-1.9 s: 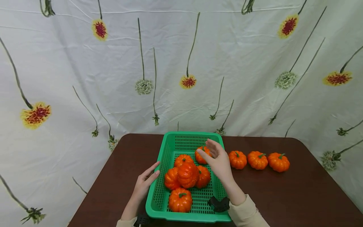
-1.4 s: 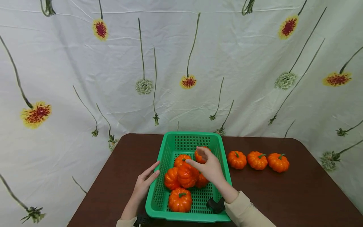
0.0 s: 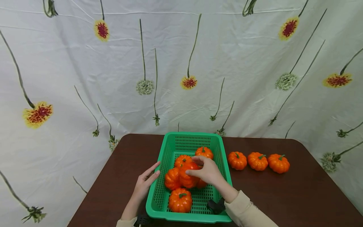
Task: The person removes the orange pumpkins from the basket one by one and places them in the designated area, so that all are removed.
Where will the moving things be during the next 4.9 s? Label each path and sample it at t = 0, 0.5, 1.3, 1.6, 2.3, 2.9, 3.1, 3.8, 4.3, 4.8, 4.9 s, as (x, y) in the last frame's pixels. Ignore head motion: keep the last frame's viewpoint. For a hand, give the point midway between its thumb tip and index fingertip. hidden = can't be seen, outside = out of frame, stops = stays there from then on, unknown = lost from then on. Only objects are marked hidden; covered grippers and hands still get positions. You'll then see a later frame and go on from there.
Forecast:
small orange pumpkin: (189, 175) (196, 166) (221, 152) (232, 152) (243, 166) (242, 175) (242, 176) (243, 179) stops
right hand: (182, 164) (191, 157) (223, 148) (234, 150) (244, 165) (240, 172) (240, 174) (242, 179) (241, 180) (244, 171) (244, 168)

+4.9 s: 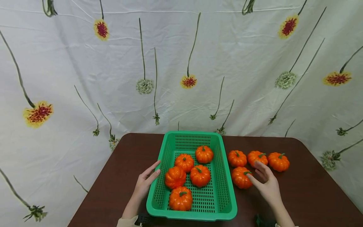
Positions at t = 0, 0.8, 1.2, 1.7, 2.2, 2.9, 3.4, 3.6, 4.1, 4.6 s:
right hand: (244, 167) (224, 155) (204, 152) (181, 155) (173, 156) (167, 164) (167, 168) (167, 169) (167, 170) (171, 164)

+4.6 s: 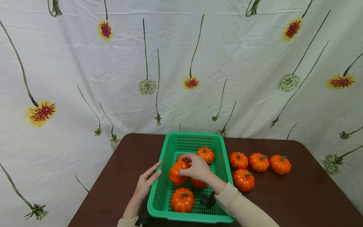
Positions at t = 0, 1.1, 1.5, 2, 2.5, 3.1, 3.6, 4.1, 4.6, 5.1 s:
small orange pumpkin: (180, 173) (203, 156) (219, 157) (242, 159) (259, 165) (267, 173) (266, 181) stops
right hand: (172, 165) (201, 152) (217, 155) (242, 159) (259, 167) (263, 173) (263, 180) (264, 186) (265, 182) (262, 165)

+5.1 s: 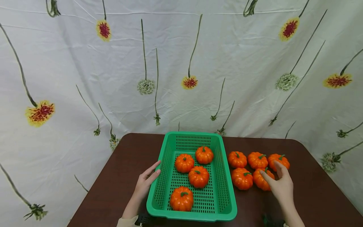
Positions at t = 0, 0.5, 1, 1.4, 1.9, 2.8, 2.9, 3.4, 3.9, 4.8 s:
small orange pumpkin: (184, 163) (184, 163) (184, 163) (184, 163) (184, 163) (184, 163) (184, 163) (184, 163) (184, 163) (187, 154)
right hand: (260, 164) (240, 145) (212, 136) (195, 136) (181, 139) (176, 149) (176, 150) (176, 155) (176, 159) (179, 150)

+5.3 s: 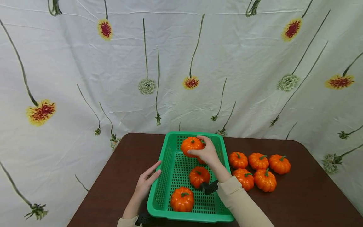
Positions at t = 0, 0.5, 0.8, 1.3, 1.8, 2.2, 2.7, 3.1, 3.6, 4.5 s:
small orange pumpkin: (192, 147) (204, 144) (214, 146) (237, 150) (259, 158) (272, 165) (282, 169) (288, 176) (289, 180) (288, 182)
right hand: (186, 143) (198, 140) (208, 141) (232, 145) (253, 153) (266, 159) (277, 165) (282, 171) (284, 177) (285, 175)

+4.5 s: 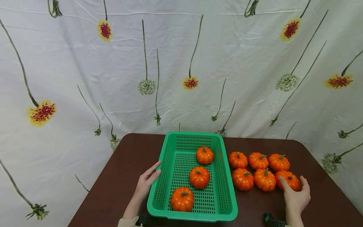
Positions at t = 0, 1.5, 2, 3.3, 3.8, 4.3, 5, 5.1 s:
right hand: (285, 175) (244, 135) (227, 128) (200, 131) (198, 137) (197, 142) stops

